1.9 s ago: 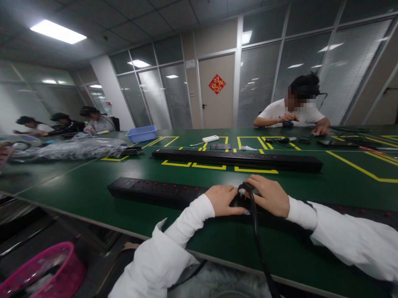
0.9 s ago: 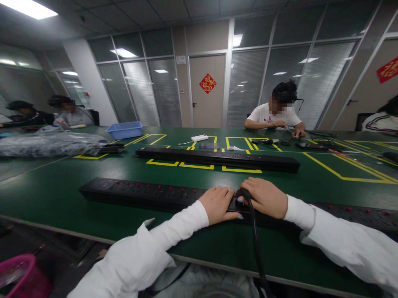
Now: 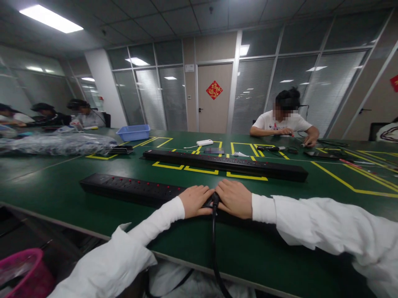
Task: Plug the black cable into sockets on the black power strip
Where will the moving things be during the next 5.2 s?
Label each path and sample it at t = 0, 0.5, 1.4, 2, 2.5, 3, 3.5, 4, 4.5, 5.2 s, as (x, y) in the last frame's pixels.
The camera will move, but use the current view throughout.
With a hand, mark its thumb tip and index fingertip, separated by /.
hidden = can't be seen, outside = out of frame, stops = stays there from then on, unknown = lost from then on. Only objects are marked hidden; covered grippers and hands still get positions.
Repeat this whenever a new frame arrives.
black power cable with plug: (215, 199) (204, 196) stops
left hand: (214, 212)/(214, 194) (205, 209)/(205, 193) (207, 210)/(204, 195) stops
right hand: (213, 202)/(221, 195) (204, 200)/(210, 191) stops

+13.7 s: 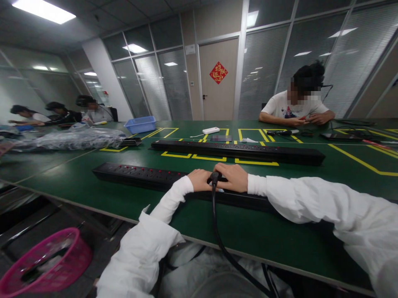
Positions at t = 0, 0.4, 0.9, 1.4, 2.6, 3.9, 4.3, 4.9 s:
black power cable with plug: (215, 178) (214, 178) (215, 178) (215, 179) (218, 182) (225, 169) stops
left hand: (219, 191)/(212, 183) (218, 191)/(212, 182) (217, 190)/(211, 183) (217, 190)/(211, 183) (220, 190)/(217, 182) (222, 190)/(223, 178) (229, 194)/(229, 174) unknown
right hand: (215, 183)/(217, 175) (215, 183)/(217, 176) (215, 184)/(215, 173) (215, 184)/(215, 173) (216, 187)/(219, 177) (225, 170)/(221, 172) (225, 170)/(218, 168) (224, 171)/(219, 164)

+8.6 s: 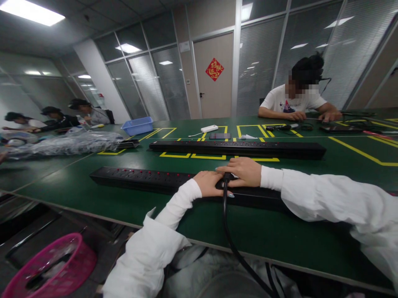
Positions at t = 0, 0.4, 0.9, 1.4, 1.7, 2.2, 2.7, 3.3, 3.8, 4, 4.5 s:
black power cable with plug: (227, 179) (227, 180) (226, 181) (226, 183) (226, 183) (228, 184) (228, 189) stops
left hand: (232, 196)/(223, 182) (232, 196)/(223, 181) (231, 196)/(222, 182) (230, 195)/(220, 182) (229, 194)/(220, 181) (231, 195)/(227, 179) (229, 194)/(228, 175) (225, 191)/(227, 173) (232, 191)/(235, 178) (231, 189)/(232, 176) (234, 190)/(226, 181)
right hand: (227, 184)/(218, 170) (228, 184)/(218, 171) (227, 186)/(216, 172) (227, 189)/(216, 174) (231, 193)/(216, 174) (213, 160)/(203, 151) (202, 163)/(195, 156) (203, 175)/(197, 174) (218, 184)/(204, 179) (224, 191)/(208, 178) (230, 197)/(213, 178)

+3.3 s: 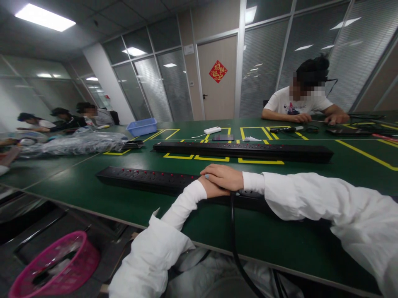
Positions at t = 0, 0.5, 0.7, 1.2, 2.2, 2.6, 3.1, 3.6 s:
left hand: (228, 193)/(230, 176) (236, 194)/(239, 180) (235, 191)/(235, 178) (238, 193)/(230, 183) (238, 192)/(230, 182) stops
right hand: (207, 177)/(201, 175) (222, 186)/(208, 181) (229, 194)/(212, 180) (234, 199)/(217, 180) stops

